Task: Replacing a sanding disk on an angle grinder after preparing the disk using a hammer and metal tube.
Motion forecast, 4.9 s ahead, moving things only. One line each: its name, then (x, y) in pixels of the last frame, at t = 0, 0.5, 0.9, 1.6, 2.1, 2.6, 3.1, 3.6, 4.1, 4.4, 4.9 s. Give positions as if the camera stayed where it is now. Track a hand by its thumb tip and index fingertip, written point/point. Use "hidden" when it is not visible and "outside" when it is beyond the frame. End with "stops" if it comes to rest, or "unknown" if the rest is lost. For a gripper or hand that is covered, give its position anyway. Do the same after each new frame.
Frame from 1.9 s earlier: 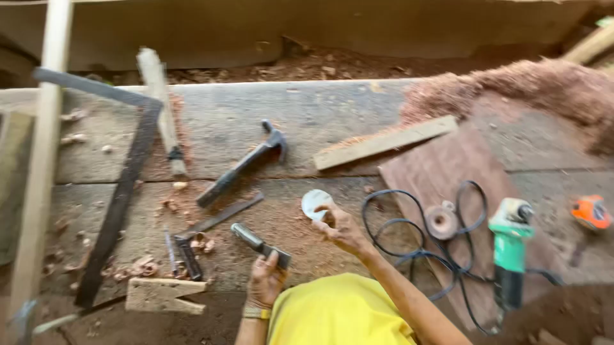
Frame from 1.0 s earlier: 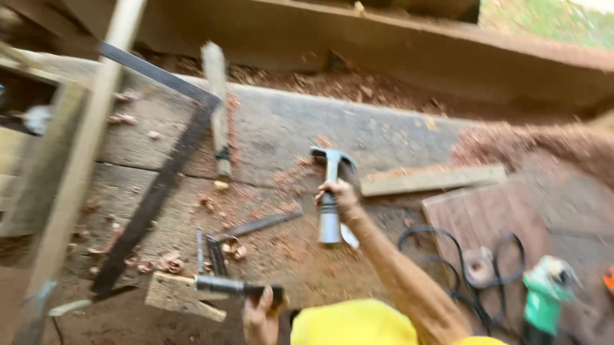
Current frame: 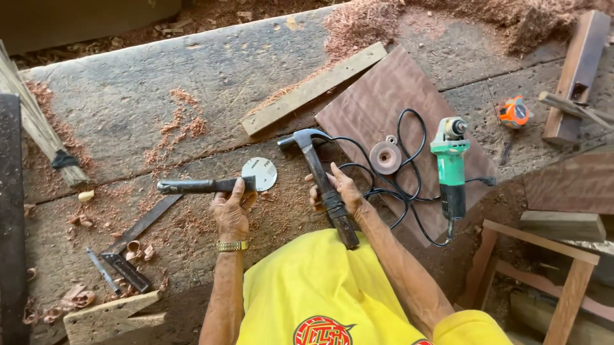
claw hammer: (322, 182) (323, 182) (322, 181) (321, 182) (320, 182) (319, 181) (320, 183) (296, 211) (336, 228) (283, 226) (309, 208)
chisel with metal tube handle: (206, 186) (208, 181) (206, 180) (210, 177) (214, 174) (219, 171) (228, 173) (256, 174) (259, 176) (261, 184) (240, 176)
left hand: (238, 180)/(236, 186) (240, 177)/(236, 181) (242, 176)/(235, 180) (241, 176)/(237, 180) (249, 171)/(242, 173) (252, 171)/(246, 172) (252, 171)/(248, 173) (258, 177)/(256, 178) (259, 178)/(257, 180) (259, 178)/(257, 180) (255, 176)/(252, 178)
right hand: (334, 161)/(309, 176) (333, 164)/(315, 179) (327, 165)/(316, 186) (324, 164)/(319, 187) (319, 173)/(309, 176) (319, 174)/(310, 177) (312, 190)/(312, 185) (318, 236)/(303, 208) (342, 252)/(330, 218) (298, 230)/(278, 205) (315, 222)/(311, 184)

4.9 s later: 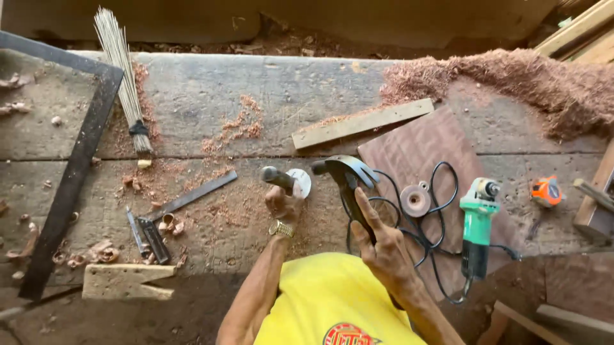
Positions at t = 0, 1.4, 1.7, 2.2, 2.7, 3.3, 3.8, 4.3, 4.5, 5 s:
claw hammer: (360, 209) (337, 216) (338, 216) (352, 207) (355, 202) (355, 200) (357, 207) (343, 212) stops
chisel with metal tube handle: (281, 179) (288, 165) (292, 170) (300, 177) (302, 178) (301, 173) (299, 185) (260, 174) (265, 174) (267, 172)
left hand: (295, 182)/(291, 184) (297, 181)/(296, 178) (296, 181)/(294, 185) (298, 181)/(304, 178) (303, 182)/(302, 184) (298, 175)/(293, 181) (298, 189)/(296, 186) (287, 183)/(284, 187) stops
right hand: (354, 228)/(361, 192) (335, 223)/(330, 198) (336, 221)/(331, 196) (355, 219)/(339, 188) (352, 219)/(350, 177) (355, 220)/(339, 188) (352, 205)/(347, 181) (339, 212)/(335, 190) stops

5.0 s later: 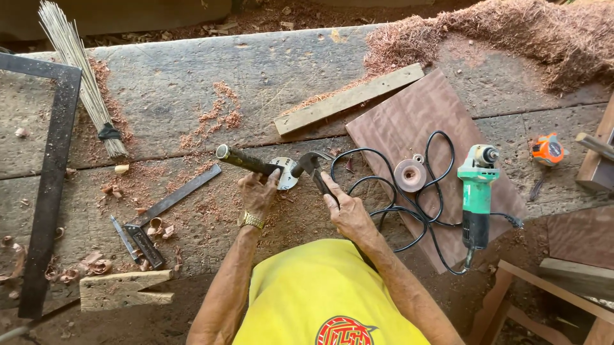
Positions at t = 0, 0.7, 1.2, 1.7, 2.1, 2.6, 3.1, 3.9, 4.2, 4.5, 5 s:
claw hammer: (330, 197) (380, 212) (376, 215) (328, 195) (345, 210) (329, 211) (331, 211) (333, 209) (334, 209) (335, 209) (341, 208)
chisel with metal tube handle: (249, 163) (280, 169) (281, 160) (276, 164) (244, 179) (233, 171) (232, 177) (267, 151) (268, 150) (273, 153) (275, 155)
left hand: (276, 169)/(272, 176) (283, 168)/(278, 164) (284, 168)/(281, 162) (281, 168)/(280, 170) (275, 172)/(274, 177) (263, 169)/(258, 169) (263, 173)/(259, 175) (283, 172)/(270, 173) (285, 173)/(273, 173) (282, 172)/(272, 172) (279, 174)/(270, 174)
right hand: (327, 197)/(320, 176) (374, 235)/(370, 210) (367, 233)/(361, 216) (320, 204)/(308, 169) (344, 216)/(337, 188) (325, 218)/(317, 195) (331, 221)/(325, 196) (330, 221)/(327, 198) (331, 220)/(326, 198) (334, 220)/(329, 195) (340, 216)/(338, 187)

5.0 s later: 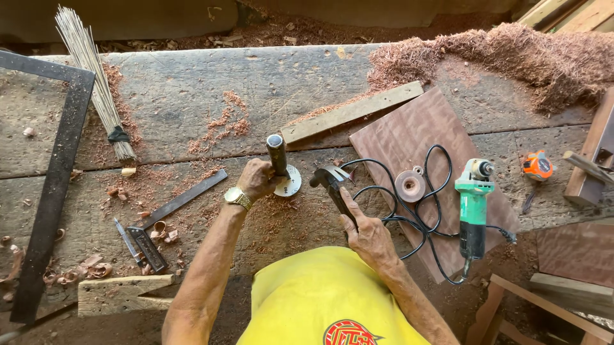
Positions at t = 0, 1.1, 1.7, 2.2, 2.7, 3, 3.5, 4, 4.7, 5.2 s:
claw hammer: (345, 209) (332, 191) (348, 202) (332, 205) (326, 205) (325, 206) (328, 204) (328, 204) (320, 153) (324, 195)
chisel with metal tube handle: (279, 158) (285, 169) (285, 164) (254, 177) (245, 166) (244, 161) (242, 161) (242, 163) (267, 163) (240, 179)
left hand: (283, 176)/(274, 176) (283, 182)/(275, 181) (291, 176)/(284, 167) (277, 186)/(271, 176) (272, 181)/(266, 178) (270, 173)/(265, 170) (269, 174)/(266, 176) (269, 173)/(264, 174) (279, 175)/(275, 180) (273, 182)/(268, 185)
right hand: (344, 216)/(342, 188) (330, 208)/(330, 187) (342, 211)/(341, 174) (331, 212)/(326, 185) (322, 212)/(324, 199) (325, 217)/(324, 207) (322, 216)/(324, 214) (318, 211)/(325, 214) (323, 153)/(313, 142) (303, 198)/(314, 199)

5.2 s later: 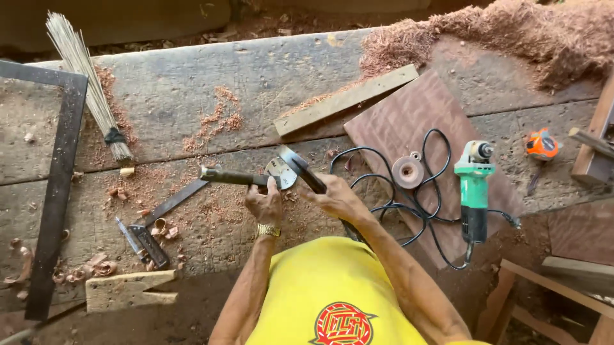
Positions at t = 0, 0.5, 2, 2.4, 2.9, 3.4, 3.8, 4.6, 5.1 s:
claw hammer: (321, 191) (325, 195) (335, 143) (325, 189) (321, 193) (322, 193) (322, 193) (322, 193) (318, 153)
chisel with metal tube handle: (240, 178) (251, 145) (283, 151) (264, 145) (248, 158) (245, 158) (244, 158) (245, 158) (267, 157)
left hand: (272, 179)/(268, 183) (273, 163)/(269, 157) (281, 164)/(279, 160) (274, 167)/(270, 165) (268, 169)/(264, 167) (269, 171)/(264, 168) (268, 172)/(263, 169) (269, 172)/(260, 165) (277, 169)/(273, 169)
right hand: (300, 194)/(312, 195) (310, 186)/(323, 205) (339, 147)/(338, 138) (307, 197)/(316, 197) (303, 195)/(317, 200) (305, 195)/(318, 200) (306, 196)/(318, 200) (304, 196)/(319, 201) (318, 156)/(322, 150)

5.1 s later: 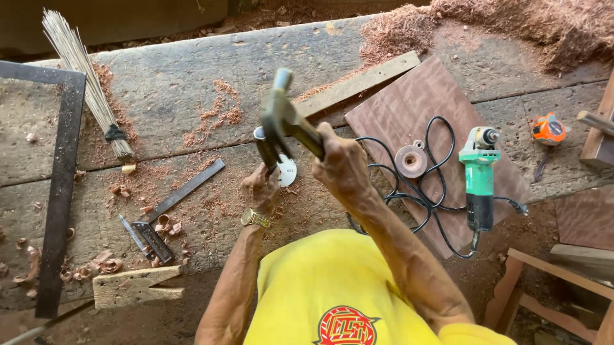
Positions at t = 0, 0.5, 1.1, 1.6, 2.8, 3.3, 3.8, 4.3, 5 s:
claw hammer: (317, 146) (319, 192) (320, 191) (319, 191) (320, 193) (319, 192) (319, 156) (324, 194) (323, 193)
chisel with metal tube handle: (266, 151) (238, 166) (243, 152) (247, 152) (241, 157) (248, 152) (266, 156) (237, 167) (244, 154)
left hand: (276, 164)/(273, 164) (265, 172)/(258, 172) (267, 165)/(263, 163) (269, 163)/(265, 163) (266, 166)/(262, 166) (269, 164)/(266, 164) (274, 166)/(273, 167) (267, 170)/(260, 172) (269, 165)/(265, 166)
right hand: (316, 149)/(320, 143) (300, 195)/(316, 200) (303, 196)/(320, 201) (301, 195)/(318, 201) (306, 199)/(320, 204) (302, 197)/(320, 203) (317, 158)/(317, 152) (309, 198)/(323, 203) (306, 198)/(322, 204)

